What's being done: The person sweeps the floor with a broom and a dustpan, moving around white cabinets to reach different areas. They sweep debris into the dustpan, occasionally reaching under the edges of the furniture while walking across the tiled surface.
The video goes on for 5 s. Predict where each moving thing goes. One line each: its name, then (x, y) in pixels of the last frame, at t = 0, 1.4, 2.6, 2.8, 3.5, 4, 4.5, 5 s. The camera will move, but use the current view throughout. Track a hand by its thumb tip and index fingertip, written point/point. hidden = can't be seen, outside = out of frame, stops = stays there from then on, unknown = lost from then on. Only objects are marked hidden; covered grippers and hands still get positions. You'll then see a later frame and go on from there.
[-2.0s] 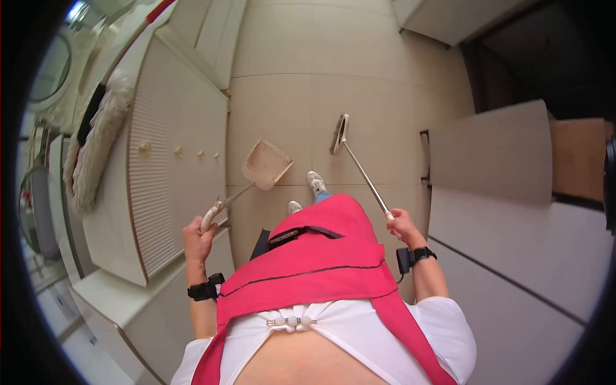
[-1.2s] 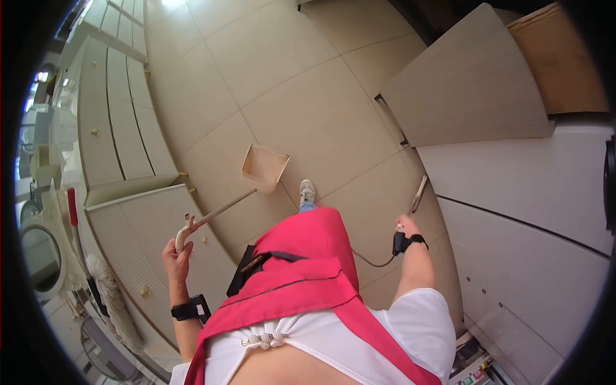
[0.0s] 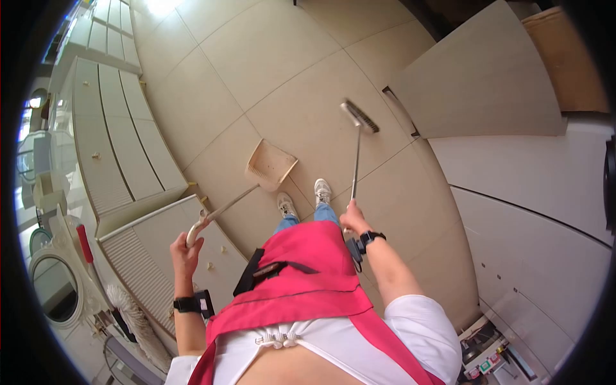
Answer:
long-handled broom: (357, 157) (317, 153) (281, 197) (289, 183) (293, 190) (270, 192) (258, 207) (188, 172)
beige long-handled dustpan: (269, 168) (228, 184) (223, 191) (222, 190) (219, 191) (210, 197) (182, 221) (180, 241)
left hand: (200, 240)/(191, 245) (181, 221)/(178, 221) (177, 212)/(175, 211) (177, 214)/(175, 212) (180, 220)/(177, 220) (179, 239)/(175, 238) (176, 283)/(174, 286) (192, 309)/(192, 311)
right hand: (345, 217)/(354, 200) (332, 209)/(333, 195) (320, 254)/(321, 234) (325, 246)/(324, 227) (323, 259)/(324, 240) (311, 252)/(309, 240) (276, 234)/(279, 228) (225, 206)/(222, 197)

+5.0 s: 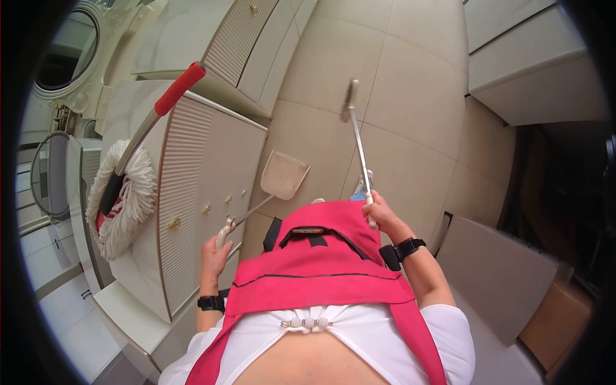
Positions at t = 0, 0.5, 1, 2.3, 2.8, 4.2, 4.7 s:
long-handled broom: (359, 146) (370, 123) (393, 92) (266, 108) (281, 114) (383, 72) (332, 128)
beige long-handled dustpan: (282, 179) (322, 173) (326, 146) (264, 160) (268, 158) (298, 179) (306, 186)
left hand: (231, 243)/(226, 242) (264, 248)/(260, 248) (282, 241)/(279, 245) (297, 233)/(297, 242) (299, 233)/(299, 242) (318, 277)/(327, 281) (319, 272)/(325, 276)
right hand: (362, 208)/(363, 197) (406, 147)/(406, 146) (430, 143)/(424, 136) (303, 111)/(296, 109) (340, 118)/(332, 115) (440, 97)/(438, 94) (390, 120)/(377, 121)

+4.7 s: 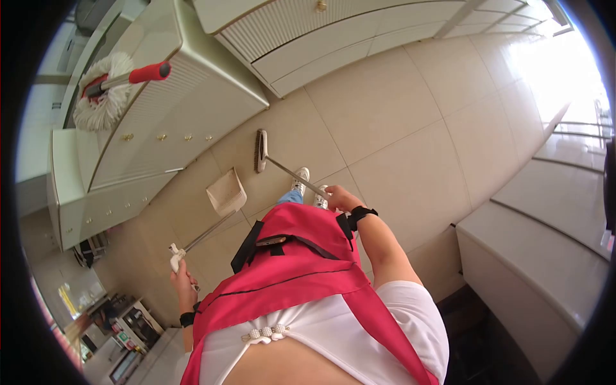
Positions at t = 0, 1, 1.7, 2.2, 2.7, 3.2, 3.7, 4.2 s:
long-handled broom: (286, 170) (373, 220) (373, 329) (399, 347) (389, 321) (410, 337) (411, 307) (452, 320)
beige long-handled dustpan: (227, 195) (365, 160) (427, 229) (440, 272) (447, 297) (451, 292) (454, 285) (463, 270)
left hand: (181, 260)/(184, 264) (262, 143)/(258, 141) (395, 189)/(386, 186) (449, 260)/(444, 260) (460, 280)/(457, 277) (456, 281)/(455, 278) (456, 276)/(455, 274) (455, 275)/(455, 271)
right hand: (334, 208)/(329, 196) (369, 276)/(373, 274) (335, 325)/(336, 326) (386, 337)/(384, 339) (351, 340)/(355, 332) (389, 333)/(390, 333) (371, 328)/(378, 324) (432, 318)/(432, 318)

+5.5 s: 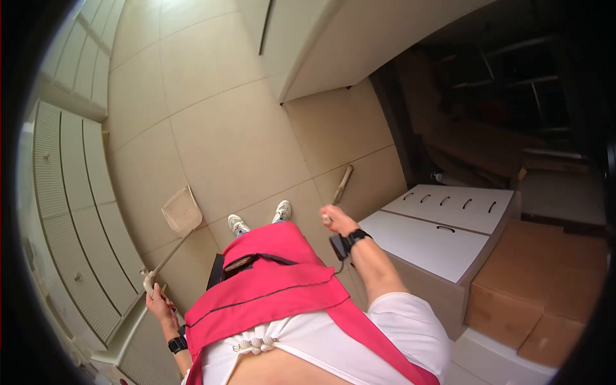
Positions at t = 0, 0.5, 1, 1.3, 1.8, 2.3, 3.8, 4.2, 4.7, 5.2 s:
long-handled broom: (340, 191) (227, 139) (286, 210) (227, 207) (163, 128) (133, 163) (141, 131) (130, 108) (127, 187) (138, 96)
beige long-handled dustpan: (183, 215) (164, 226) (146, 228) (140, 230) (129, 240) (115, 255) (161, 270) (125, 226) (91, 207) (102, 199)
left hand: (155, 284)/(157, 286) (150, 295)/(154, 301) (150, 292)/(156, 299) (150, 294)/(156, 300) (147, 298)/(154, 305) (140, 302)/(148, 306) (180, 310)/(187, 308) (145, 275)/(149, 272) (97, 250)/(101, 247) (110, 246)/(114, 244)
right hand: (321, 216)/(326, 215) (255, 173)/(258, 168) (305, 235)/(306, 231) (234, 189)/(238, 191) (201, 167)/(202, 162) (171, 158)/(173, 156) (153, 101)/(153, 98) (151, 88)/(151, 88) (138, 168)/(138, 169) (155, 61)/(156, 62)

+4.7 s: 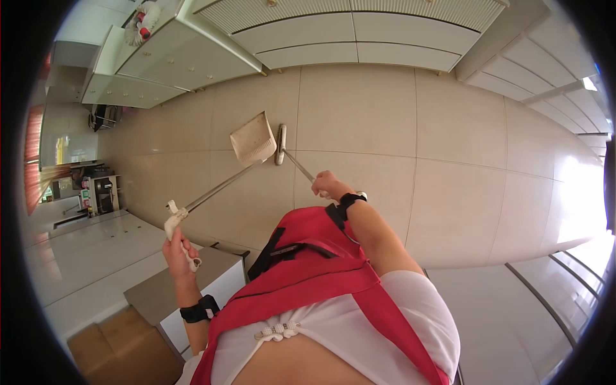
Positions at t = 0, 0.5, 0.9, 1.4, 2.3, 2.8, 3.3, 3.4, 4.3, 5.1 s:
long-handled broom: (298, 166) (421, 194) (437, 196) (287, 161) (402, 188) (276, 164) (400, 181) (401, 180) (292, 167) (254, 180)
beige long-handled dustpan: (253, 142) (273, 145) (262, 155) (222, 150) (239, 146) (212, 143) (220, 147) (224, 148) (227, 124) (200, 202)
left hand: (176, 230)/(182, 243) (200, 198)/(202, 210) (190, 208)/(196, 216) (173, 203)/(179, 207) (183, 198)/(190, 202) (173, 194)/(179, 197) (175, 193)/(180, 197) (175, 194)/(181, 199) (172, 201)/(179, 202) (174, 237)/(177, 242)
right hand: (318, 194)/(317, 190) (445, 250)/(445, 246) (426, 246)/(428, 244) (326, 199)/(325, 195) (395, 251)/(399, 248) (316, 194)/(316, 191) (415, 240)/(418, 239) (410, 238)/(412, 236) (328, 197)/(325, 195) (275, 233)/(277, 230)

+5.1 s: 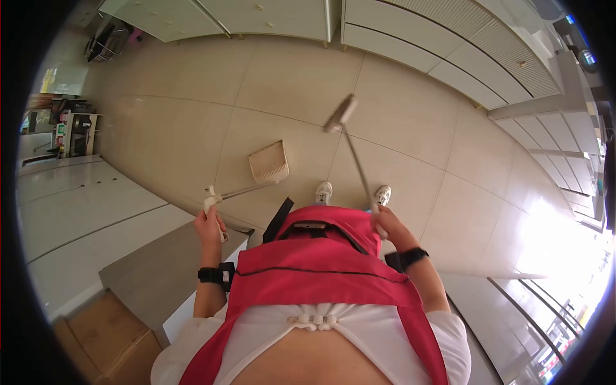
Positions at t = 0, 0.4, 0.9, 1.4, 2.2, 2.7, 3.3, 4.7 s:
long-handled broom: (354, 156) (313, 158) (443, 231) (445, 234) (449, 346) (441, 246) (484, 133) (482, 226)
beige long-handled dustpan: (269, 165) (273, 163) (296, 163) (357, 211) (396, 321) (393, 278) (444, 126) (434, 93)
left hand: (213, 207)/(217, 215) (221, 212)/(221, 216) (221, 205)/(218, 210) (225, 236)/(218, 238) (207, 320)/(185, 308) (195, 280)/(174, 269) (288, 146)/(276, 151) (306, 124)/(287, 131)
right hand: (370, 220)/(370, 217) (335, 200)/(335, 196) (431, 261)/(433, 260) (422, 288)/(426, 283) (404, 363)/(409, 362) (395, 308)/(397, 298) (460, 201)/(462, 191) (452, 290)/(453, 281)

